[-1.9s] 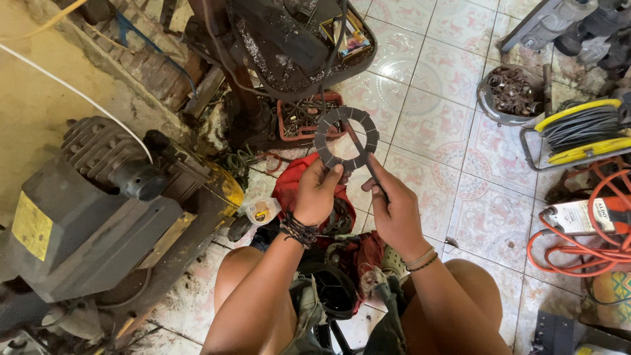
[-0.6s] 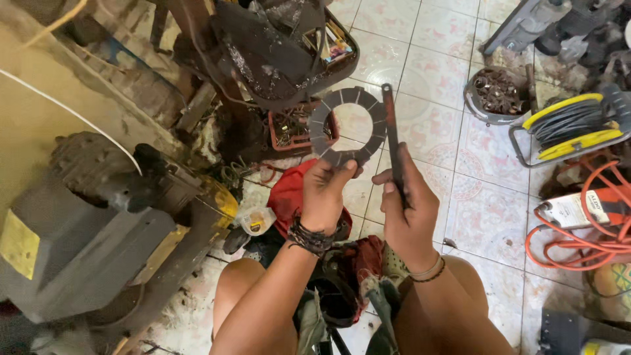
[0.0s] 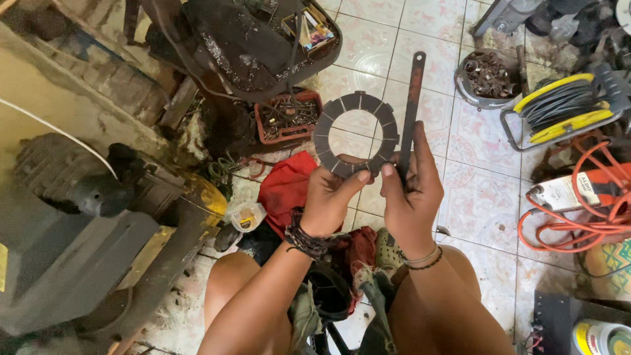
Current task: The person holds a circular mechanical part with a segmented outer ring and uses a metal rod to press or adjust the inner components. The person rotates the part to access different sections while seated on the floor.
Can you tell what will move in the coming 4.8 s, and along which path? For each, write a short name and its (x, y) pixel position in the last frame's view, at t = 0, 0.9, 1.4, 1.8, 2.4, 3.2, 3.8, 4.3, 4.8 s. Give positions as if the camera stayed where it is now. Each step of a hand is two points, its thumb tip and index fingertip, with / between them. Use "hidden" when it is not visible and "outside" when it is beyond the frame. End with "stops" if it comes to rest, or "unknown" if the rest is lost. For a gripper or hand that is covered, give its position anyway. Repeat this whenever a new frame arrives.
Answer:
segmented clutch plate ring: (356, 135) (325, 122) (328, 117) (323, 114) (307, 110) (310, 113) (300, 110) stops
rusty hacksaw blade: (410, 117) (364, 134) (362, 133) (358, 131) (347, 135) (348, 136) (342, 138) stops
left hand: (367, 175)/(368, 168) (334, 151)/(346, 146) (337, 145)/(346, 137) (332, 145)/(341, 139) (321, 137)/(329, 136) (325, 142)/(331, 139) (316, 137)/(325, 137) (313, 144)/(320, 142) (313, 138)/(321, 134)
right hand: (389, 167)/(420, 128) (375, 173)/(372, 138) (376, 170)/(369, 136) (378, 172)/(368, 137) (369, 176)/(358, 143) (372, 177)/(357, 143) (370, 180)/(351, 146) stops

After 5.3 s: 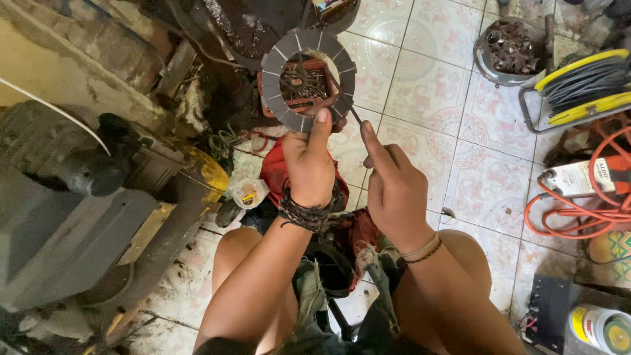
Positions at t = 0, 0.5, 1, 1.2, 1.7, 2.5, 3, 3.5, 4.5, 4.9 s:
segmented clutch plate ring: (308, 80) (308, 82) (312, 87) (309, 87) (320, 90) (314, 89) (324, 95) (307, 88) (316, 92) (318, 95)
left hand: (325, 112)/(334, 105) (325, 112)/(335, 106) (329, 122)/(333, 115) (328, 126)/(331, 118) (335, 128)/(339, 123) (327, 130)/(330, 126) (337, 125)/(342, 123) (325, 126)/(331, 120) (334, 129)/(335, 121) (335, 128)/(338, 124)

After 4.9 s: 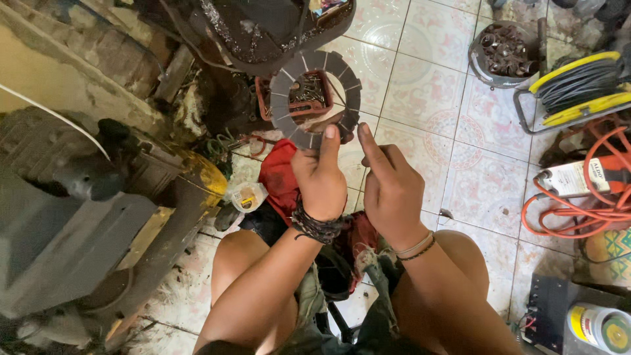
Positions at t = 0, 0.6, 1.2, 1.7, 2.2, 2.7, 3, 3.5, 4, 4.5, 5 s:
segmented clutch plate ring: (315, 100) (308, 95) (310, 95) (311, 95) (311, 94) (304, 92) (302, 91) (302, 92) (305, 93) (312, 96) (301, 93)
left hand: (333, 132)/(336, 128) (324, 129)/(327, 123) (328, 128)/(331, 121) (327, 128)/(330, 122) (327, 126)/(331, 121) (323, 129)/(325, 121) (320, 129)/(322, 120) (320, 126)/(321, 115) (323, 132)/(326, 123) (329, 124)/(333, 116) (321, 122)/(324, 113)
right hand: (382, 165)/(363, 130) (387, 162)/(375, 125) (379, 162)/(363, 127) (379, 164)/(362, 128) (378, 162)/(361, 127) (377, 161)/(360, 126) (376, 161)/(357, 127) (374, 161)/(358, 127) (376, 162)/(359, 125) (378, 162)/(361, 125) (374, 163)/(357, 129)

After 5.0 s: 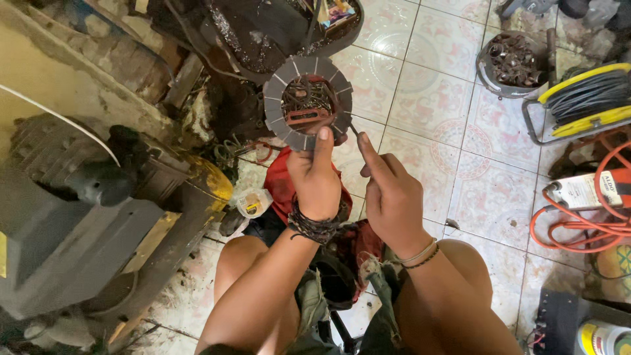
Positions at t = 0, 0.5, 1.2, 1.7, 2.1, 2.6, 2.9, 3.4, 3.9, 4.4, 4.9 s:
segmented clutch plate ring: (308, 103) (301, 103) (308, 102) (307, 101) (318, 104) (309, 104) (322, 108) (312, 105) (306, 107) (316, 110) (318, 113)
left hand: (328, 132)/(331, 123) (321, 131)/(326, 125) (324, 140)/(325, 131) (323, 138)/(325, 131) (336, 140)/(341, 134) (325, 142)/(331, 137) (336, 138)/(345, 136) (327, 144)/(333, 142) (323, 141)/(327, 136) (333, 145)/(339, 141) (340, 140)/(343, 135)

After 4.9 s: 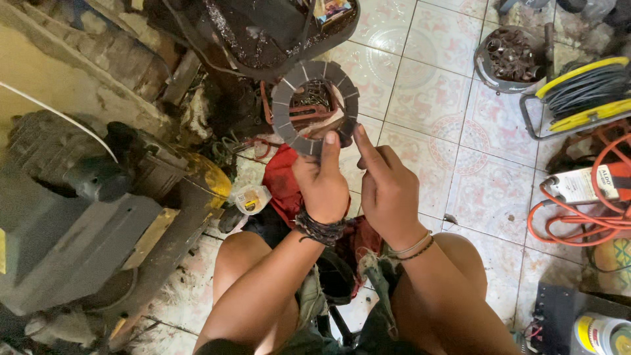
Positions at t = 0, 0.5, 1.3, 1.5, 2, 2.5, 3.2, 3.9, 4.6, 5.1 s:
segmented clutch plate ring: (314, 107) (301, 103) (291, 101) (316, 109) (300, 103) (295, 101) (308, 102) (295, 74) (321, 87) (317, 92)
rusty hacksaw blade: (352, 122) (346, 128) (343, 130) (354, 122) (347, 130) (345, 130) (351, 127) (381, 118) (380, 119) (367, 120)
left hand: (337, 135)/(340, 129) (321, 127)/(331, 130) (314, 136)/(320, 131) (335, 137)/(342, 132) (332, 146)/(339, 147) (324, 141)/(331, 138) (325, 137)/(334, 137) (304, 105)/(316, 95) (329, 120)/(338, 109) (339, 121)/(339, 111)
right hand: (375, 165)/(358, 131) (373, 170)/(353, 137) (373, 173)/(350, 138) (377, 164)/(358, 129) (372, 171)/(355, 136) (370, 172)/(352, 138) (375, 172)/(359, 136) (398, 161)/(392, 125) (392, 159)/(389, 121) (386, 161)/(375, 128)

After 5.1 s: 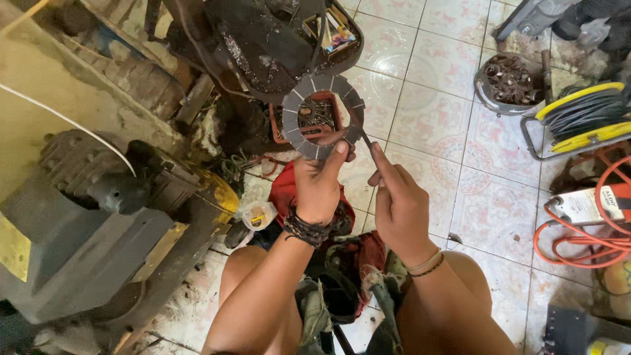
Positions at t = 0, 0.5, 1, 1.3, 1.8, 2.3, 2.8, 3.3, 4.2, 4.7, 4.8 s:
segmented clutch plate ring: (323, 116) (320, 119) (316, 123) (315, 124) (304, 124) (314, 128) (322, 131) (313, 129) (300, 125) (299, 124) (318, 131)
rusty hacksaw blade: (369, 142) (363, 143) (357, 143) (356, 143) (351, 147) (354, 146) (357, 144) (353, 146) (349, 149) (349, 149) (356, 146)
left hand: (343, 143)/(344, 133) (342, 142)/(342, 133) (339, 149)/(341, 141) (339, 149)/(339, 139) (330, 149)/(330, 139) (339, 152)/(339, 142) (346, 155)/(346, 143) (339, 152)/(340, 142) (324, 144)/(323, 136) (335, 150)/(336, 141) (347, 153)/(346, 142)
right hand: (387, 180)/(377, 149) (386, 183)/(369, 148) (385, 185)/(363, 152) (381, 184)/(360, 151) (379, 186)/(357, 153) (379, 186)/(358, 153) (382, 183)/(362, 151) (380, 185)/(359, 152) (377, 191)/(354, 156) (378, 190)/(353, 156) (381, 186)/(359, 153)

